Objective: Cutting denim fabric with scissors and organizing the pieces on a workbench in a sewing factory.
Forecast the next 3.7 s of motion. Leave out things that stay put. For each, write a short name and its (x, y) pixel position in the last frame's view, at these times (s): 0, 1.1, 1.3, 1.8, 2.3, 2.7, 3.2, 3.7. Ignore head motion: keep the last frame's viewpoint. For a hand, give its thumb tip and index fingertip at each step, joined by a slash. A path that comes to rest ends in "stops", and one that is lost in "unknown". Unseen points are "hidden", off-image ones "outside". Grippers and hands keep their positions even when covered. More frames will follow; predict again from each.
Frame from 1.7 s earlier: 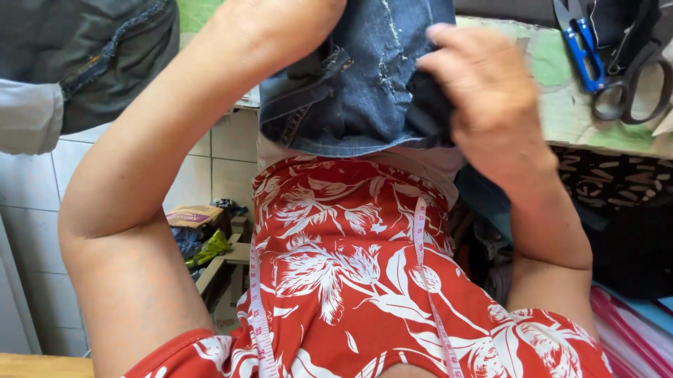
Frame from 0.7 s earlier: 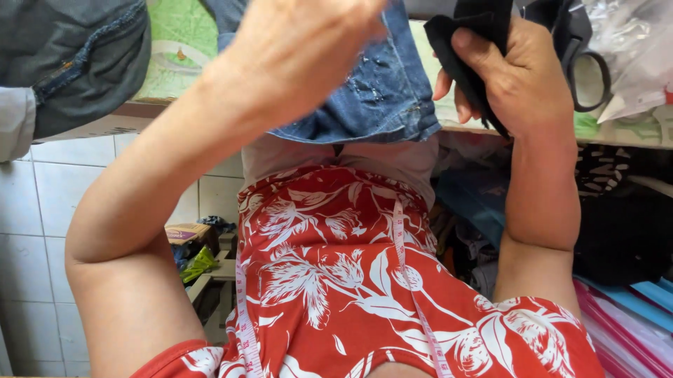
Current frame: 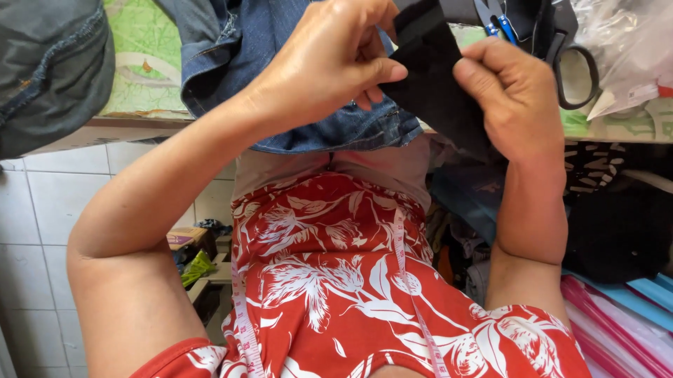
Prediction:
blue denim jeans: (273, 63) (273, 63) (297, 50) (217, 10) outside (291, 34) (292, 33) (329, 59)
black fabric strip: (436, 79) (427, 44) (420, 27) (382, 34) (338, 77) hidden hidden hidden
left hand: (403, 72)/(393, 47) (399, 26)/(405, 7) (359, 141)/(376, 63) outside/(242, 24) (283, 32)/outside (336, 120)/(381, 71) (343, 140)/(381, 84) (334, 58)/(332, 55)
right hand: (460, 62)/(458, 72) (445, 40)/(463, 9) (431, 65)/(427, 53) (397, 97)/(384, 66) (319, 91)/(332, 88) (355, 118)/(332, 83) (348, 127)/(362, 63) outside

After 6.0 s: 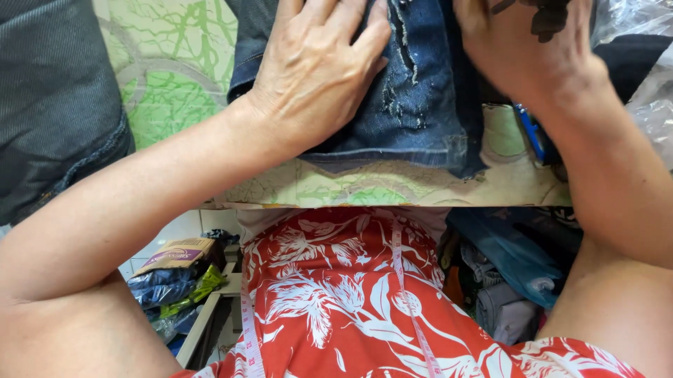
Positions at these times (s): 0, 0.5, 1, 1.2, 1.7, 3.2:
blue denim jeans: (394, 89) (388, 95) (382, 101) (382, 98) (381, 98) (421, 105)

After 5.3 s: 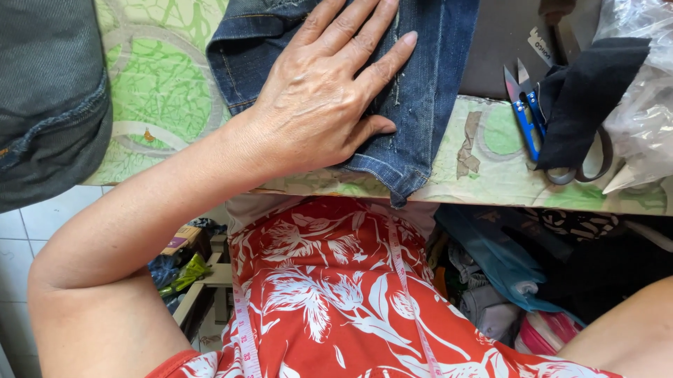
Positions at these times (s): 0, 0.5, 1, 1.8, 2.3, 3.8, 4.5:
blue denim jeans: (394, 89) (400, 89) (403, 82) (394, 90) (403, 81) (394, 61) (381, 38)
left hand: (394, 129)/(413, 39) (394, 129)/(413, 40) (397, 134)/(410, 30) (401, 136)/(407, 31) (405, 134)/(403, 31) (393, 106)/(386, 68) (382, 101)/(391, 84)

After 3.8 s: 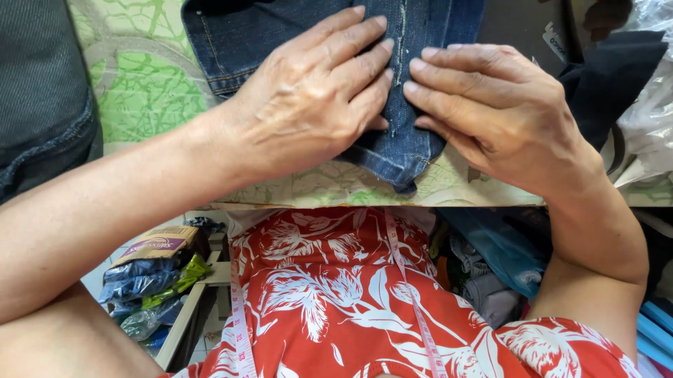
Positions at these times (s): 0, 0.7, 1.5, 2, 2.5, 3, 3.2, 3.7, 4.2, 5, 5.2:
blue denim jeans: (397, 68) (386, 43) (364, 81) (402, 74) (399, 64) (366, 79) (371, 80) (369, 85) (372, 71) stops
left hand: (397, 115)/(389, 75) (386, 112)/(395, 94) (369, 174)/(373, 154) (379, 86)/(374, 64) (382, 96)/(367, 56) (386, 135)/(365, 147) (380, 156)/(380, 139) (370, 151)/(361, 150) (369, 141)/(375, 123) (369, 141)/(373, 123) (369, 147)/(372, 123)
right hand: (414, 115)/(406, 89) (426, 129)/(405, 115) (427, 176)/(412, 141) (423, 171)/(439, 67) (444, 75)/(450, 71) (444, 152)/(412, 140) (437, 154)/(409, 141) (438, 171)/(409, 151) (436, 171)/(411, 152) (468, 159)/(423, 141) (484, 156)/(427, 139)

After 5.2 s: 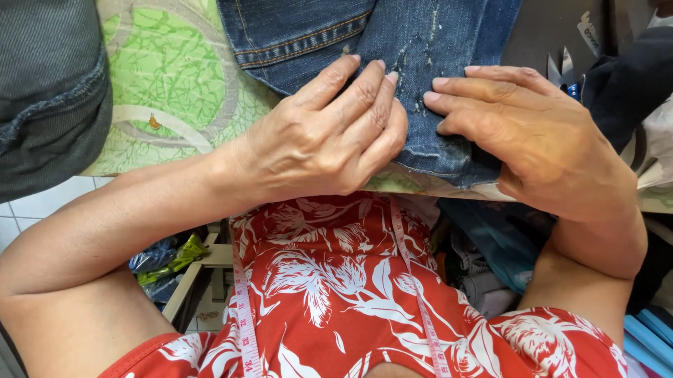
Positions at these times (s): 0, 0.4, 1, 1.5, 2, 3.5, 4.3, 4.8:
blue denim jeans: (397, 47) (396, 48) (396, 53) (405, 64) (409, 88) (398, 159) (398, 159) (427, 120)
black fabric strip: (628, 84) (628, 84) (628, 84) (628, 84) (628, 84) (489, 265) (357, 234) hidden
left hand: (392, 127)/(396, 104) (387, 130)/(390, 107) (388, 126)/(391, 113) (407, 119)/(407, 109) (407, 142)/(426, 126) (445, 272)/(480, 252) (372, 220)/(365, 192) unknown
right hand: (504, 149)/(448, 127) (473, 139)/(440, 130) (472, 140)/(442, 138) (482, 153)/(444, 140) unknown

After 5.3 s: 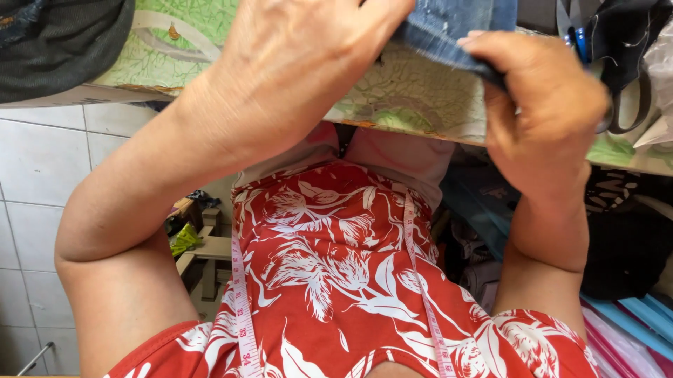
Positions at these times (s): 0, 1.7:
blue denim jeans: (452, 26) (449, 45)
left hand: (362, 32)/(386, 16) (334, 116)/(351, 87)

